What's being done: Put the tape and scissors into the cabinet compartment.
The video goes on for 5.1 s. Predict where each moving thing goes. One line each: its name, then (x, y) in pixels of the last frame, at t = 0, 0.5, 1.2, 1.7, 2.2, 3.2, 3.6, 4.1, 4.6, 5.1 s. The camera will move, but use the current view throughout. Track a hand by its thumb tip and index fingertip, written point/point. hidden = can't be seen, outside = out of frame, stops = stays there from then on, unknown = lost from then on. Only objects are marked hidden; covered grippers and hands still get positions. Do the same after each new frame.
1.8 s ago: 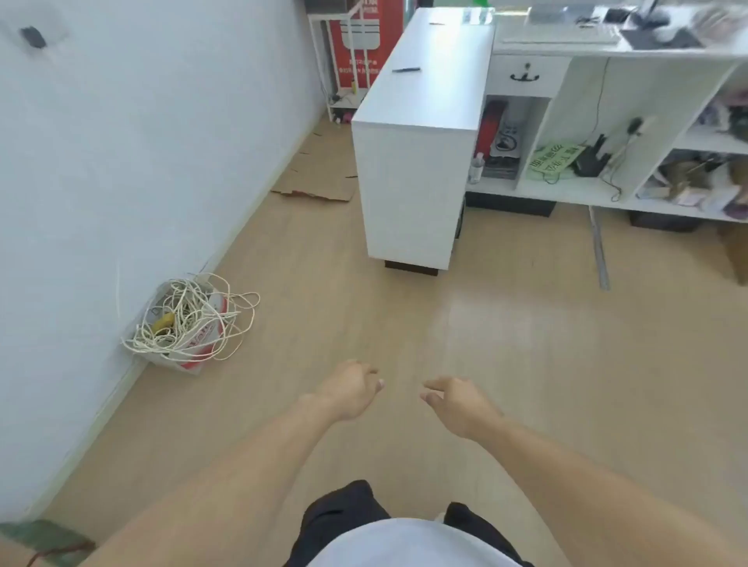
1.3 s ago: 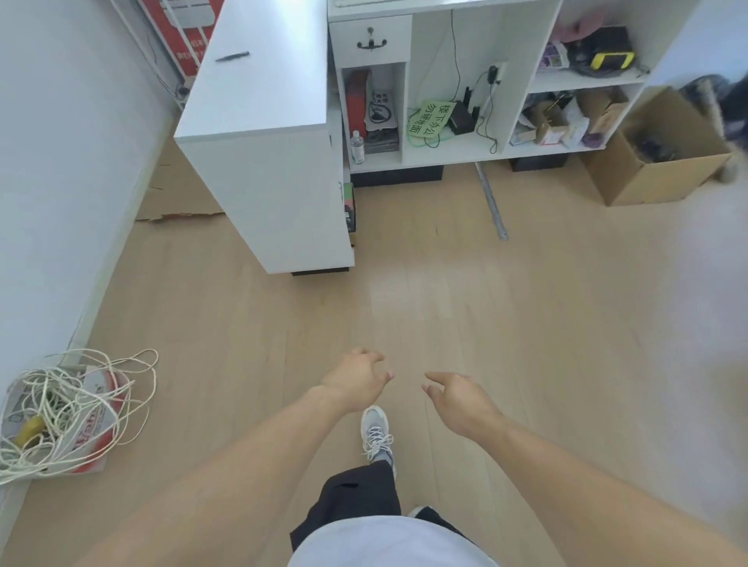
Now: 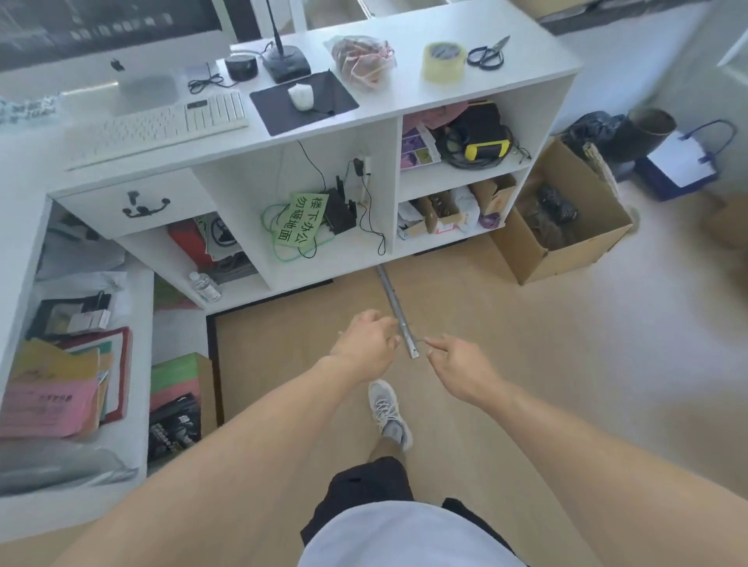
roll of clear packing tape: (444, 61) (444, 61) (444, 61) (447, 68) (462, 98) (423, 176) (413, 176) stops
dark-handled scissors: (489, 54) (489, 54) (489, 54) (492, 46) (487, 67) (481, 177) (448, 160) (437, 162) (449, 161) (449, 161)
left hand: (395, 335)/(394, 322) (404, 181)/(404, 171) (461, 79)/(450, 58) (459, 81)/(452, 75) (476, 110)/(471, 105) (437, 182)/(430, 179) (424, 185)/(418, 176) (438, 194)/(430, 172) (453, 175)/(434, 160) (440, 112)/(419, 96)
right hand: (432, 352)/(424, 339) (429, 183)/(425, 180) (480, 64)/(473, 57) (482, 48)/(481, 57) (490, 76)/(495, 60) (492, 186)/(490, 177) (458, 168)/(457, 160) (449, 173)/(445, 163) (463, 163)/(459, 139) (458, 116)/(445, 89)

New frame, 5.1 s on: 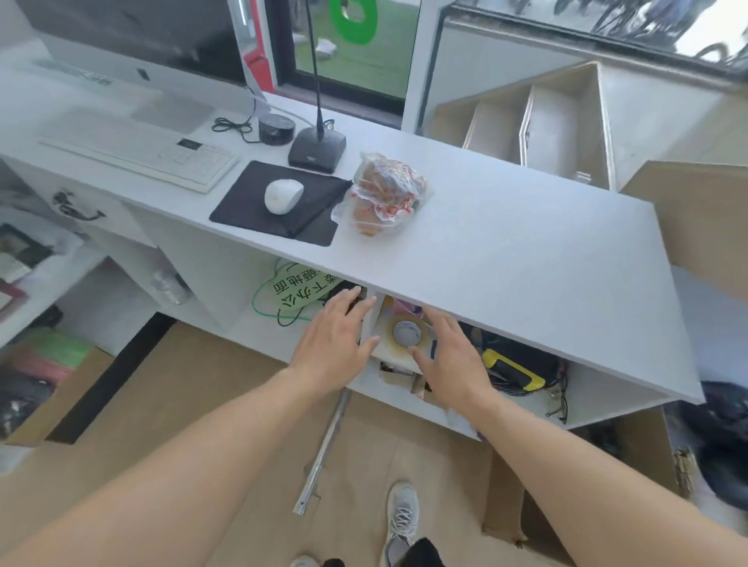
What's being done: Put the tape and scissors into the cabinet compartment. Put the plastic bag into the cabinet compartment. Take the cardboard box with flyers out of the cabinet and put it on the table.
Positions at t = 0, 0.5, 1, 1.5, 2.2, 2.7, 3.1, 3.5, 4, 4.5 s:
clear plastic bag with red print: (382, 194) (385, 191) (386, 204) (373, 302) (424, 342) (428, 325) (425, 325) (425, 325) hidden hidden
left hand: (378, 332)/(371, 290) (381, 280)/(367, 246) (363, 286)/(348, 254) (377, 353)/(339, 305) (398, 396)/(401, 348) (392, 384)/(392, 346) (356, 418)/(343, 379) (181, 493)/(155, 463) outside outside
right hand: (413, 346)/(420, 301) (387, 211)/(427, 186) (392, 234)/(397, 221) (398, 344)/(386, 318) (430, 371)/(431, 359) (422, 341)/(450, 316) (390, 392)/(401, 355) (228, 457)/(221, 410) outside (1, 386)/(8, 358)

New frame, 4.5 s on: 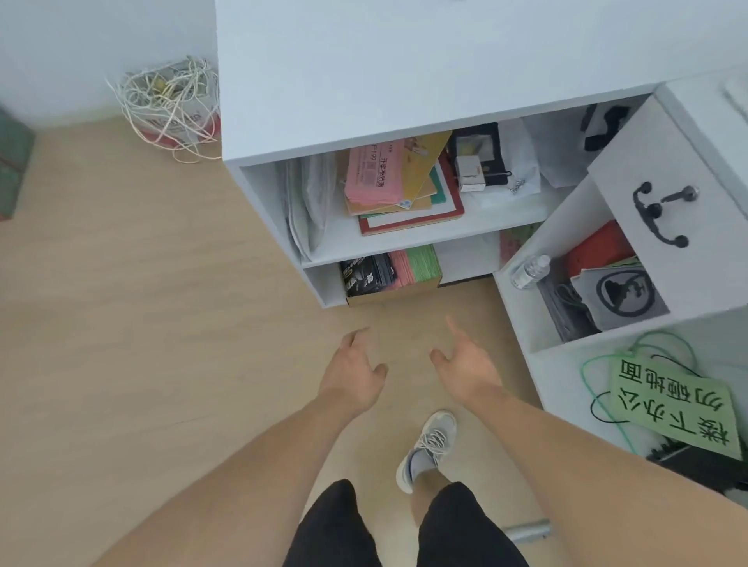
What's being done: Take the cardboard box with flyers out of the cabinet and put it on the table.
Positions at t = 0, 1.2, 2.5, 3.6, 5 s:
cardboard box of flyers: (390, 274) (391, 275) (391, 278) (401, 300) hidden
left hand: (383, 363)/(368, 326) (347, 305)/(342, 297) (343, 305)/(341, 297) (346, 318)/(349, 312) outside
right hand: (437, 348)/(451, 312) (441, 281)/(438, 277) (428, 273)/(437, 282) (453, 300)/(457, 302) unknown

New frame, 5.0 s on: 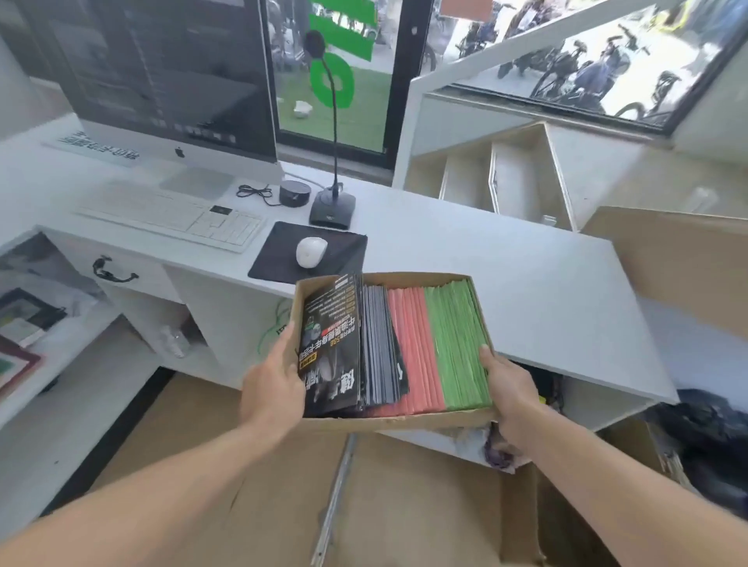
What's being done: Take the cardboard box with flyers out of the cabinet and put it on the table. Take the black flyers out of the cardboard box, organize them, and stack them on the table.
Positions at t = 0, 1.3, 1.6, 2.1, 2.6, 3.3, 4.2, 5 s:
cardboard box of flyers: (392, 348) (449, 206) (459, 201) stops
thin stack of black flyers: (330, 345) (330, 345) (415, 192) (416, 187) (417, 185) (458, 153) (564, 280) (570, 259)
left hand: (290, 364)/(291, 316) (379, 203)/(373, 191) (396, 206)/(392, 200) (397, 207)/(399, 203) (398, 201)/(396, 192) (438, 164)/(419, 157) (560, 269)/(554, 248) (558, 263)/(558, 270)
right hand: (486, 348)/(484, 352) (499, 217)/(494, 219) (446, 185)/(445, 188) (421, 194)/(426, 197) (421, 186)/(428, 189) (478, 169)/(475, 174) (579, 282)/(578, 263) (600, 272)/(605, 256)

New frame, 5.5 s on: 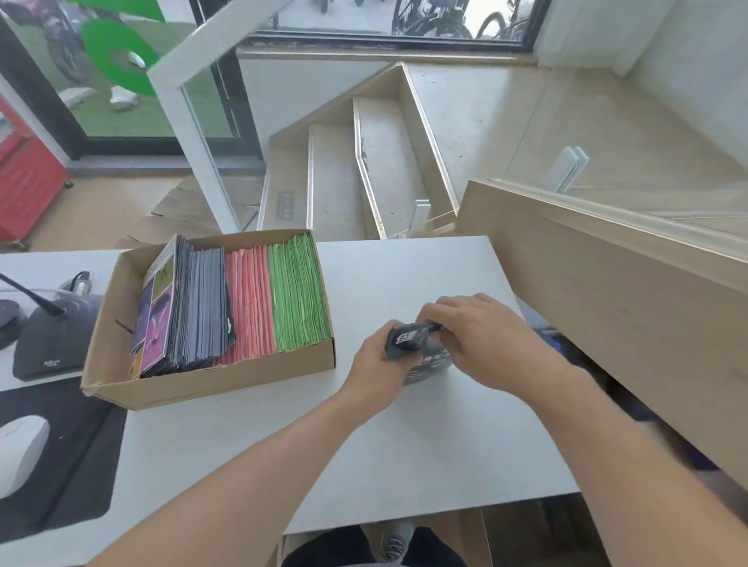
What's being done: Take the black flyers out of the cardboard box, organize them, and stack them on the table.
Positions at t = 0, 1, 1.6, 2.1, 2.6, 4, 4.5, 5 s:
thin stack of black flyers: (421, 351) (438, 339) (453, 300) (453, 280) (465, 279) (467, 265) stops
stack of black and colorful flyers: (159, 306) (159, 306) (159, 306) (159, 306) hidden (174, 300) (136, 285) (137, 289)
left hand: (421, 355)/(424, 337) (406, 337)/(415, 324) (429, 323)/(418, 305) (441, 320)/(417, 287) (450, 314)/(435, 285) (141, 305)/(148, 306) (99, 304)/(136, 311) (90, 294)/(140, 300)
right hand: (438, 332)/(421, 328) (468, 339)/(455, 327) (487, 301)/(480, 282) (485, 282)/(472, 267) (492, 286)/(483, 277) (163, 305)/(182, 309) (143, 322)/(140, 288) (143, 320)/(125, 289)

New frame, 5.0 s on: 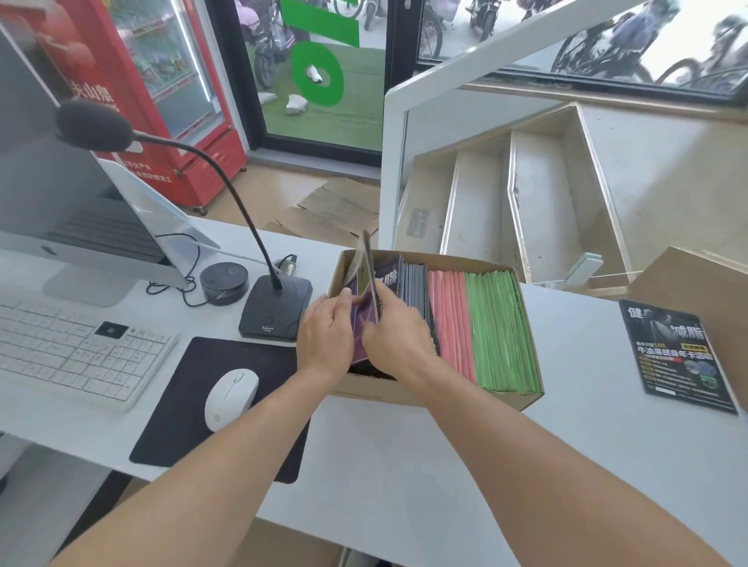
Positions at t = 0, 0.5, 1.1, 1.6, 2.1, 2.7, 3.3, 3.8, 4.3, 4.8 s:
stack of black and colorful flyers: (367, 290) (515, 314) (663, 440) (642, 450) (633, 457) (655, 438) (656, 452) (677, 411) (648, 433) (659, 382)
left hand: (344, 287)/(368, 300) (499, 318)/(494, 301) (638, 459)/(621, 412) (635, 430)/(628, 432) (610, 416)/(602, 407) (615, 378)/(618, 383) (653, 418)/(627, 397) (668, 417)/(657, 385) (671, 438)/(652, 416) (636, 404)/(630, 415)
right hand: (373, 321)/(362, 288) (558, 356)/(556, 315) (672, 469)/(683, 426) (683, 444)/(685, 431) (674, 454)/(664, 439) (727, 444)/(723, 429) (718, 475)/(700, 441) (695, 436)/(696, 409) (663, 455)/(660, 410) (726, 408)/(744, 387)

